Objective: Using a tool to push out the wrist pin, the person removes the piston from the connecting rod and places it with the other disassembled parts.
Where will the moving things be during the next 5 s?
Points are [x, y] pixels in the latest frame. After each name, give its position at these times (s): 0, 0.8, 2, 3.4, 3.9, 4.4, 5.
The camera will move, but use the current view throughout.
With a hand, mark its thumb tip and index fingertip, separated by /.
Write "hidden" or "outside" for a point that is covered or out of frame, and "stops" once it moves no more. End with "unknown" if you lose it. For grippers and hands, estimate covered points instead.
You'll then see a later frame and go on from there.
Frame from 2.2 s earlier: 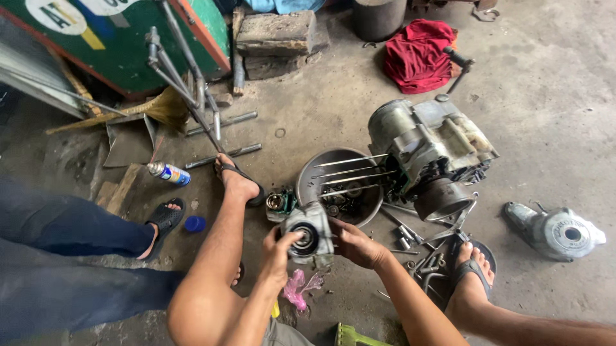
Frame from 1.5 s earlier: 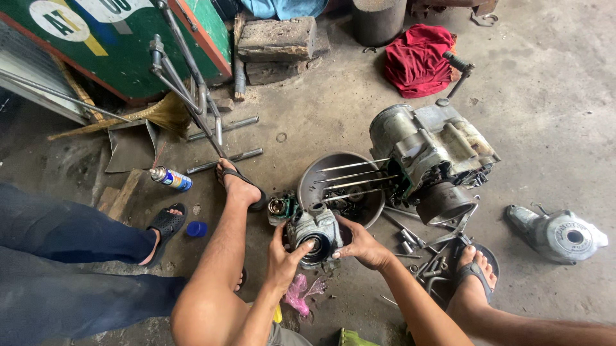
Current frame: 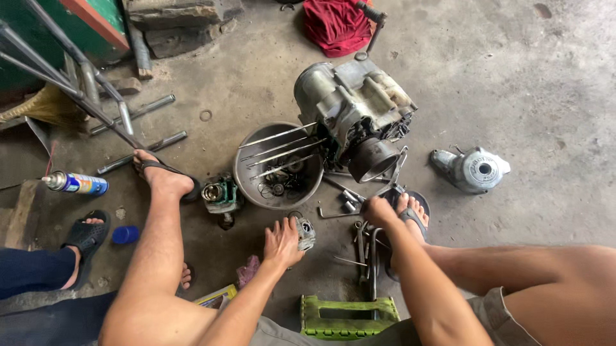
finned metal cylinder head: [300, 234] [291, 234] [290, 236] [286, 237] [294, 232] [302, 244] [289, 237]
small finned valve cover: hidden [296, 231] [297, 232] [276, 197] [256, 169] stops
thin metal pry tool: [349, 261] hidden [304, 246] [312, 243] hidden hidden hidden
left hand: [302, 255]/[293, 221] [285, 257]/[279, 225] [284, 250]/[280, 228] [265, 206]/[267, 212] [295, 255]/[282, 224] [283, 241]/[304, 239] [277, 168]/[277, 165]
right hand: [365, 215]/[366, 212] [340, 253]/[344, 255] [321, 259]/[318, 256] [316, 247]/[319, 255] [335, 250]/[340, 252] [331, 245]/[334, 246] [299, 258]/[293, 262]

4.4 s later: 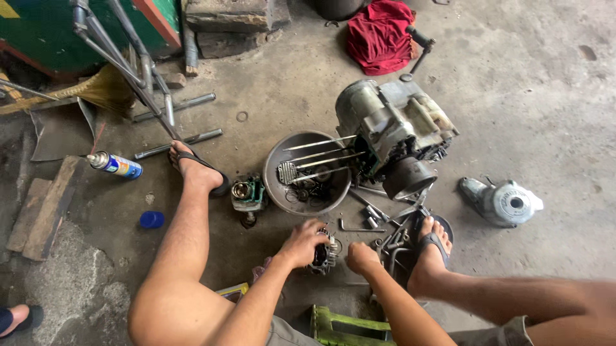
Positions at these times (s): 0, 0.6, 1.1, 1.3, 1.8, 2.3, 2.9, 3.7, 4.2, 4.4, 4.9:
finned metal cylinder head: [323, 252] [310, 243] [310, 243] [310, 243] [310, 243] [314, 242] [316, 224] [314, 222] [315, 222] [315, 221] [313, 226]
long dark bolt: hidden hidden hidden hidden [310, 212] [331, 247] [329, 223] [330, 221] [335, 219] [352, 218] [317, 206]
left hand: [308, 246]/[328, 247] [306, 174]/[306, 171] [290, 184]/[281, 183] [296, 178]/[295, 176] [309, 212]/[309, 211] [309, 266]/[296, 229] [320, 240]/[299, 215] [321, 241]/[297, 211] [322, 239]/[297, 210] [320, 239]/[296, 212] [310, 208]/[317, 205]
right hand: [350, 257]/[352, 258] [320, 264]/[314, 267] [339, 257]/[334, 261] [347, 235]/[345, 242] [321, 219]/[318, 214] [329, 254]/[328, 258] [328, 228]/[327, 225] [327, 226]/[327, 222] [333, 224]/[340, 228] [350, 220]/[360, 228] [317, 208]/[325, 215]

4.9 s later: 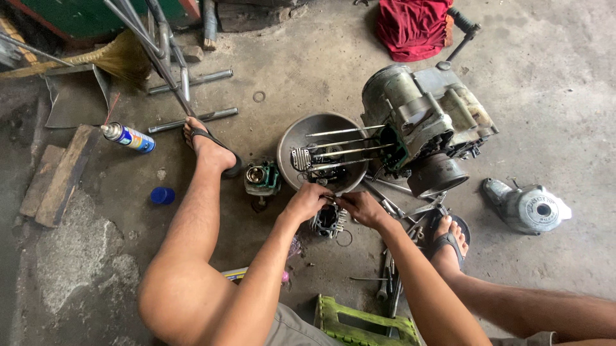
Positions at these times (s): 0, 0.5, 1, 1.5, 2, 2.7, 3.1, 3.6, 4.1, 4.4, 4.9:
long dark bolt: [334, 198] [350, 226] [342, 226] [344, 231] [360, 217] [362, 204] [351, 213] [351, 212] [349, 210] [352, 202] [352, 207]
left hand: [327, 200]/[335, 198] [324, 223]/[313, 211] [325, 233]/[310, 204] [326, 234]/[310, 205] [325, 224]/[317, 202] [331, 216]/[326, 212] [332, 223]/[330, 223] [328, 225]/[326, 226] [335, 225]/[329, 220] [331, 189]/[325, 180] [333, 216]/[331, 220]
right hand: [334, 200]/[342, 208] [346, 232]/[342, 231] [332, 231]/[335, 229] [336, 235]/[352, 242] [354, 217]/[365, 228] [357, 205]/[362, 214] [347, 218]/[350, 221] [347, 218]/[350, 220] [343, 213]/[347, 217] stops

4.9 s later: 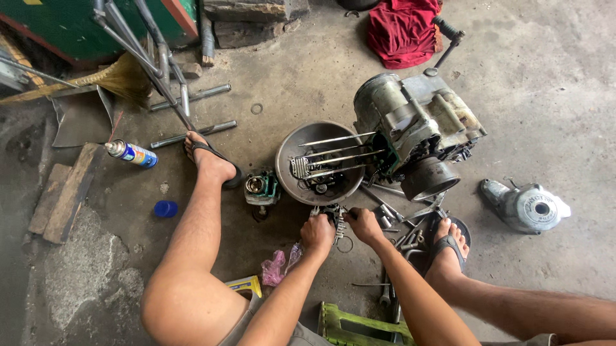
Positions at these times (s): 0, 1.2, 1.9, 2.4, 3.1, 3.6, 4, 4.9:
long dark bolt: [349, 213] [347, 209] [335, 199] [332, 192] [337, 190] [336, 188] [321, 192] [324, 194]
small steel rocker arm: hidden hidden [319, 215] [319, 215] [322, 227] [316, 219] [304, 204] [304, 204]
left hand: [331, 223]/[329, 227] [332, 223]/[331, 225] [324, 223]/[319, 226] [325, 225]/[326, 228] [326, 241]/[326, 236] [314, 227]/[317, 218] [295, 206]/[297, 202] [300, 209]/[299, 202]
right hand: [344, 217]/[347, 221] [343, 212]/[342, 209] [325, 216]/[323, 213] [319, 219]/[324, 208] [324, 219]/[334, 212] [319, 207]/[330, 204] [309, 220]/[308, 206] [308, 218]/[306, 208]

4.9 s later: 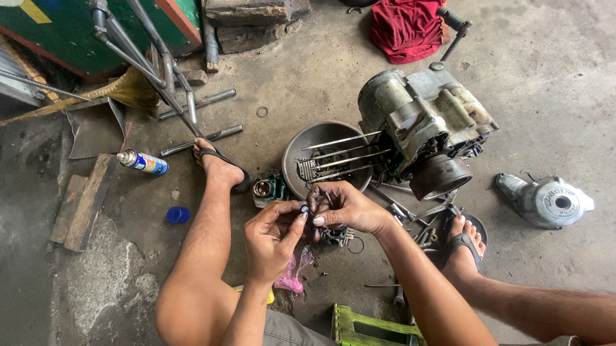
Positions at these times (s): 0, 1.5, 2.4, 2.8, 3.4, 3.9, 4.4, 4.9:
long dark bolt: [327, 198] [335, 192] [336, 190] [335, 190] [338, 188] [364, 220] [356, 225] [356, 224]
small steel rocker arm: [307, 210] [314, 216] [316, 215] [315, 215] [320, 211] hidden hidden hidden
left hand: [303, 215]/[301, 208] [312, 220]/[308, 218] [312, 222]/[311, 217] [312, 223]/[310, 218] [312, 219]/[318, 213] [333, 246]/[332, 222] stops
right hand: [311, 224]/[310, 213] [319, 212]/[320, 203] [321, 210]/[322, 203] [321, 211]/[322, 202] [326, 205]/[327, 202] [363, 217]/[367, 224] [353, 228]/[352, 226] [355, 229]/[353, 228]

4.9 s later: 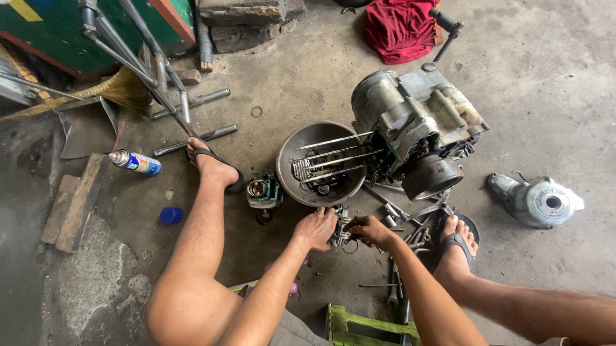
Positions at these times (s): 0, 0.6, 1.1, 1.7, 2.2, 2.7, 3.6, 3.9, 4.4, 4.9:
small steel rocker arm: hidden hidden hidden hidden [338, 219] [315, 218] [317, 217] [316, 214] [314, 210] [310, 205]
left hand: [326, 245]/[328, 223] [326, 246]/[329, 225] [323, 245]/[327, 226] [329, 232]/[328, 235] [338, 230]/[335, 226] [318, 228]/[287, 230] [302, 234]/[273, 212] [302, 227]/[271, 207] [308, 232]/[273, 224] [302, 224]/[277, 207]
right hand: [350, 228]/[348, 228] [353, 227]/[350, 226] [347, 235]/[344, 233] [350, 232]/[348, 232] [335, 218]/[345, 223] [327, 210]/[323, 205] [329, 207]/[324, 194] [326, 208]/[321, 196] [326, 206]/[316, 195] [318, 203]/[313, 189]

